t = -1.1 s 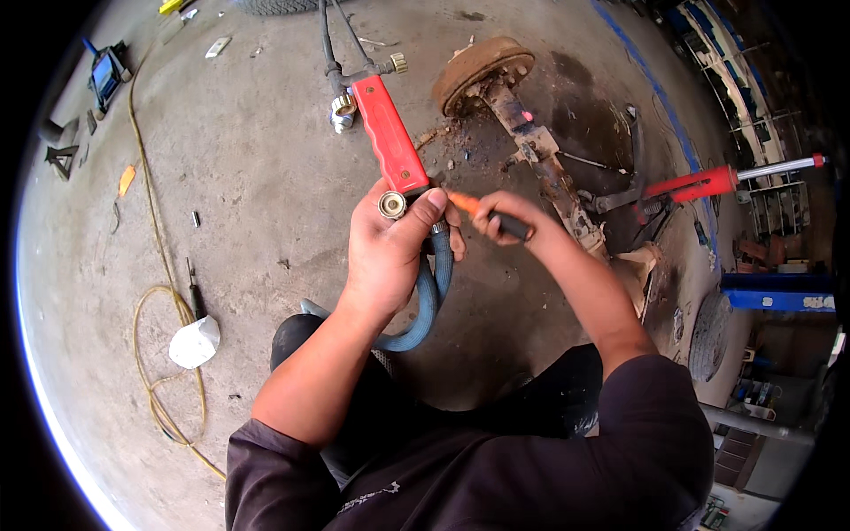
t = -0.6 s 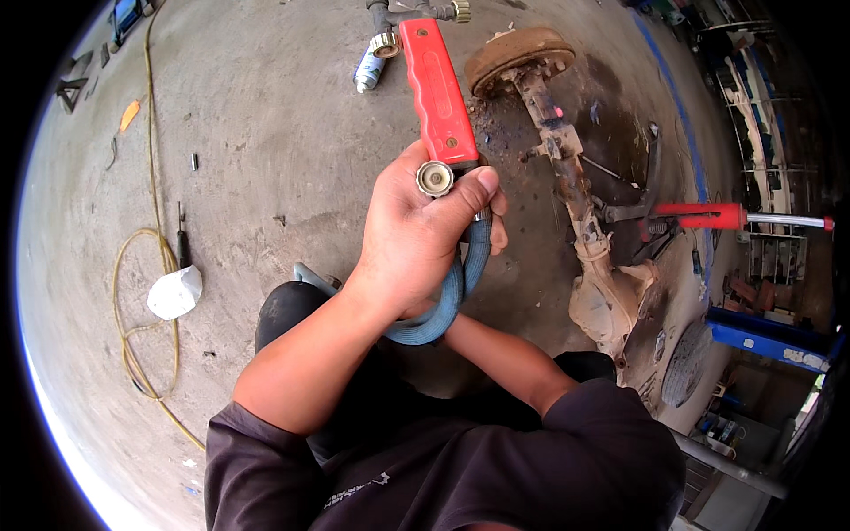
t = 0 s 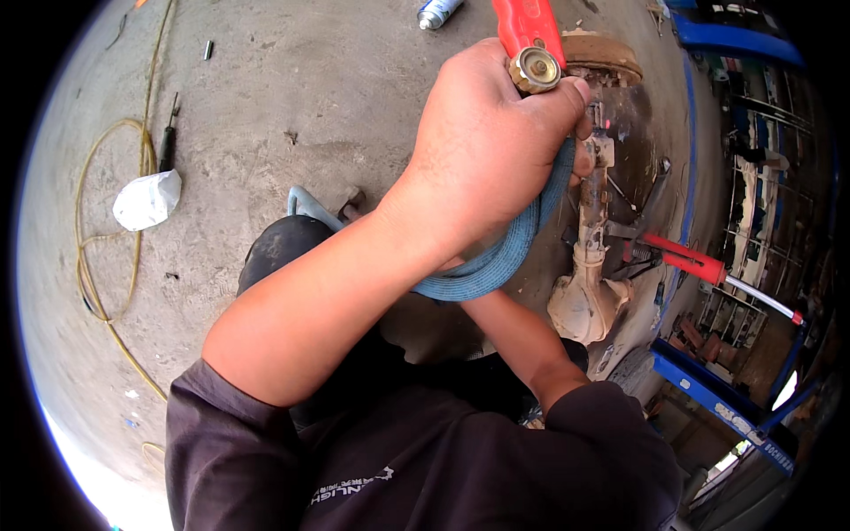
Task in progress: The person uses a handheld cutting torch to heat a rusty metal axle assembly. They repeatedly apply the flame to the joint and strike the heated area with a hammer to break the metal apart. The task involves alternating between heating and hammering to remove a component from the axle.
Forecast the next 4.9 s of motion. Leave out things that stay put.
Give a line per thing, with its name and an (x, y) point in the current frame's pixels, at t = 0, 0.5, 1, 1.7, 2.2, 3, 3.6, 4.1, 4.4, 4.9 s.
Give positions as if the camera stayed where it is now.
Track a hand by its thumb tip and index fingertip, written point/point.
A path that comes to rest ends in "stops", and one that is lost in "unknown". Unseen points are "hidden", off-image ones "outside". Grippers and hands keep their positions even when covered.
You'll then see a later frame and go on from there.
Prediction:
red-handled cutting torch: (526, 19) (512, 3) (542, 34) (596, 85) (631, 112) (641, 120) (649, 140) (634, 154) (684, 236) (666, 267)
orange-handled hammer: (392, 236) (530, 222) (621, 151) (632, 169) (444, 258) (517, 211) (707, 216) (686, 250) (618, 166) (481, 228)
left hand: (597, 85)/(591, 100) (576, 57)/(572, 71) (589, 123)/(577, 125) (607, 168)/(593, 173) (634, 202)/(617, 198) (635, 202)/(623, 200) (637, 227)/(615, 207) (609, 238)/(583, 215) (643, 327)/(612, 287) (634, 351)/(598, 319)
right hand: (416, 251)/(413, 246) (509, 198)/(510, 195) (622, 178)/(613, 173) (629, 191)/(620, 183) (474, 238)/(473, 232) (529, 235)/(531, 224) (685, 229)/(687, 226) (693, 233)/(692, 239) (595, 202)/(598, 198) (498, 249)/(502, 244)

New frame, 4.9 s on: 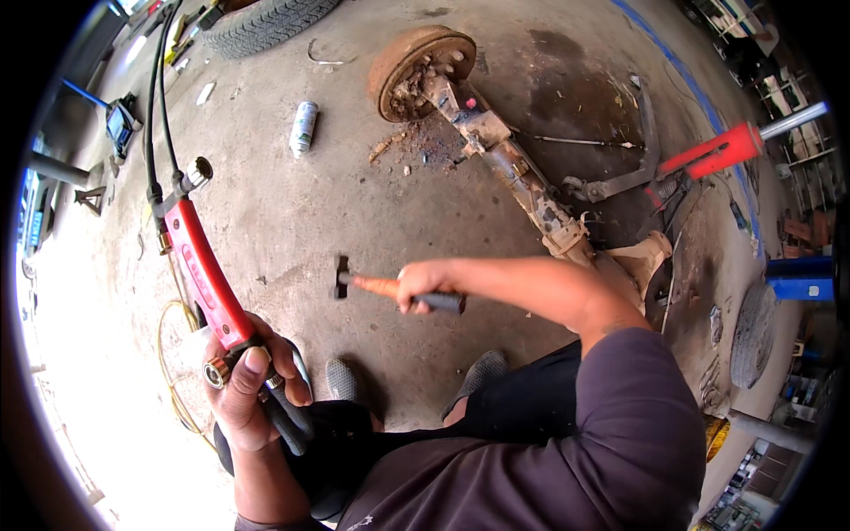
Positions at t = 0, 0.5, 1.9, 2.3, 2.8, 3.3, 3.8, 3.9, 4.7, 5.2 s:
red-handled cutting torch: (205, 273) (198, 269) (183, 287) (192, 296) (191, 301) (189, 293) (185, 311) (186, 314) (173, 307) (161, 333)
orange-handled hammer: (381, 287) (709, 122) (630, 110) (319, 285) (703, 101) (365, 226) (497, 146) (591, 150) (300, 348) (580, 113)
left hand: (254, 353)/(262, 333) (230, 341)/(242, 325) (212, 348)/(227, 340) (241, 382)/(247, 359) (218, 375)/(233, 371) (225, 373)/(239, 357) (219, 393)/(236, 379) (218, 387)/(233, 374) (208, 387)/(226, 366) (191, 393)/(205, 380)
right hand: (413, 297)/(416, 290) (691, 102)/(697, 108) (600, 119)/(603, 120) (344, 313)/(345, 306) (692, 115)/(694, 116) (386, 261)/(392, 254) (506, 209)/(501, 201) (603, 195)/(595, 182) (322, 360)/(324, 358) (597, 177)/(594, 164)

